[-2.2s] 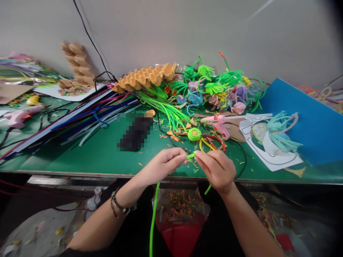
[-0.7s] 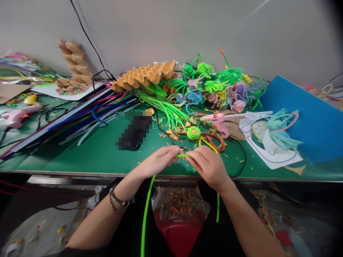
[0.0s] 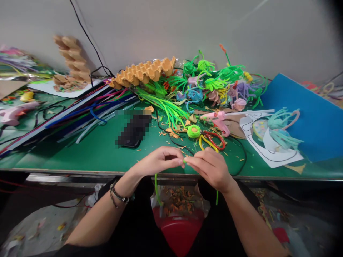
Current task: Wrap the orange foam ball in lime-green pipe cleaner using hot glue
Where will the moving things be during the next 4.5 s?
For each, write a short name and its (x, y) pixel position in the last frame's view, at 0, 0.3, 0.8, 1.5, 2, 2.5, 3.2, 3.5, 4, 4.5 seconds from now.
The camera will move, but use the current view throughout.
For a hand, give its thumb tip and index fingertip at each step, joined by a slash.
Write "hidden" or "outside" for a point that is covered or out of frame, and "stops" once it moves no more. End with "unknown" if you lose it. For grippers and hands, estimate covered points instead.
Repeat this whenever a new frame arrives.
long lime-green pipe cleaner: (184, 162) (185, 159) (188, 156) (180, 182) (178, 190) (183, 183) (188, 161) (184, 160) (189, 166) (190, 165)
left hand: (188, 161)/(181, 169) (186, 160)/(183, 162) (188, 159)/(182, 159) (187, 174)/(166, 190) (185, 181)/(163, 203) (184, 190)/(171, 198) (186, 163)/(179, 172) (183, 156)/(173, 169) (187, 168)/(181, 178) (186, 164)/(182, 174)
right hand: (189, 163)/(184, 162) (188, 162)/(185, 162) (189, 153)/(192, 160) (192, 186)/(184, 182) (190, 199)/(184, 198) (192, 185)/(185, 181) (189, 165)/(188, 163) (193, 163)/(187, 158) (194, 164)/(197, 171) (193, 161)/(195, 164)

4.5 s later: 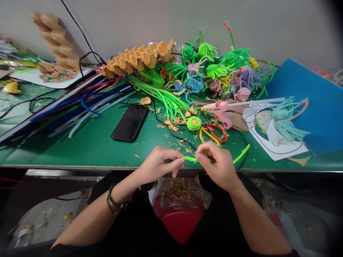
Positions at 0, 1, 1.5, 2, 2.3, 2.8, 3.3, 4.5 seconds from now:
left hand: (187, 158)/(182, 168) (178, 158)/(180, 157) (186, 157)/(177, 170) (181, 161)/(181, 161) (186, 162)/(183, 166) (185, 157)/(186, 169) (176, 156)/(181, 157) (182, 156)/(183, 155)
right hand: (194, 155)/(195, 158) (193, 156)/(203, 171) (196, 155)/(192, 150) (196, 152)/(203, 166) (198, 150)/(196, 160) (201, 155)/(199, 153) (199, 154)/(203, 166) (194, 155)/(192, 159)

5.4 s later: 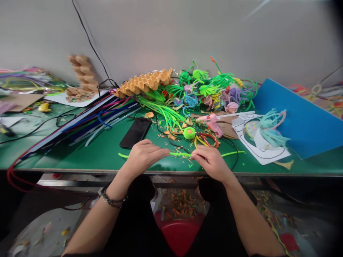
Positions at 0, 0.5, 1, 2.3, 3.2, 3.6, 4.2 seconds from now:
long lime-green pipe cleaner: (181, 154) (209, 123) (214, 121) (191, 150) (190, 156) (191, 161) (193, 155)
left hand: (167, 154)/(169, 154) (132, 141)/(125, 130) (133, 140)/(124, 129) (189, 149)/(189, 160) (190, 157)/(188, 162) (192, 164)/(184, 167) (185, 154)/(185, 163)
right hand: (191, 155)/(192, 162) (215, 134)/(209, 139) (218, 133)/(213, 138) (196, 152)/(190, 151) (191, 156)/(191, 161) (191, 158)/(196, 167) (199, 153)/(200, 160)

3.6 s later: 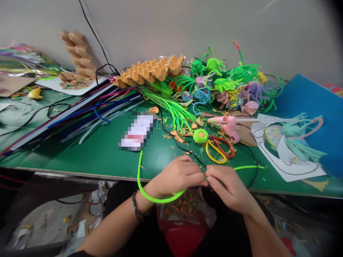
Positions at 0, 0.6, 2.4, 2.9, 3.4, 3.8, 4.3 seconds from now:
long lime-green pipe cleaner: (206, 178) (211, 172) (229, 218) (240, 183) (248, 152) (254, 216) (255, 227)
left hand: (208, 184)/(196, 183) (202, 174)/(199, 180) (193, 175)/(195, 186) (190, 165)/(197, 172) (183, 146)/(186, 160) (197, 159)/(191, 173) (207, 161)/(202, 177)
right hand: (206, 174)/(213, 188) (218, 170)/(219, 180) unknown

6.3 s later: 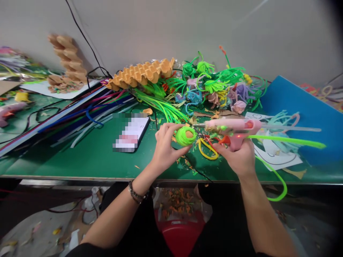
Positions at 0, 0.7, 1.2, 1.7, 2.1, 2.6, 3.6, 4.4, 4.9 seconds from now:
pink hot glue gun: (236, 129) (230, 133) (229, 134) (231, 134) (235, 136) (244, 136) (240, 138) stops
right hand: (212, 142)/(233, 152) (216, 144)/(228, 156) (218, 145)/(229, 157) (219, 144)/(230, 156) (222, 143)/(235, 156) (222, 142)/(236, 161) (222, 145)/(233, 158) unknown

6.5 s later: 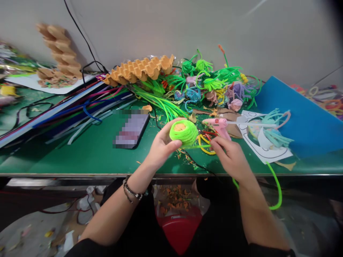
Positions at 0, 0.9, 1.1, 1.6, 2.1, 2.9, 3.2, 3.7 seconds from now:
long lime-green pipe cleaner: (280, 194) (277, 190) (275, 189) (280, 189) (280, 189) (275, 186) (271, 186) (268, 184)
orange foam ball wrapped in green: (183, 133) (184, 131) (186, 133) (196, 141) (196, 143) (194, 144) stops
left hand: (180, 142)/(183, 120) (190, 140)/(184, 120) (190, 140)/(185, 121) (199, 148)/(199, 130) (201, 149)/(199, 131) (198, 154)/(196, 135) (196, 150)/(196, 135) (194, 150)/(196, 136)
right hand: (210, 141)/(212, 153) (199, 149)/(192, 151) (216, 136)/(209, 138) (208, 143)/(210, 148) (204, 146)/(207, 150) (203, 153)/(199, 153) (199, 155)/(198, 155) (196, 158)/(195, 156)

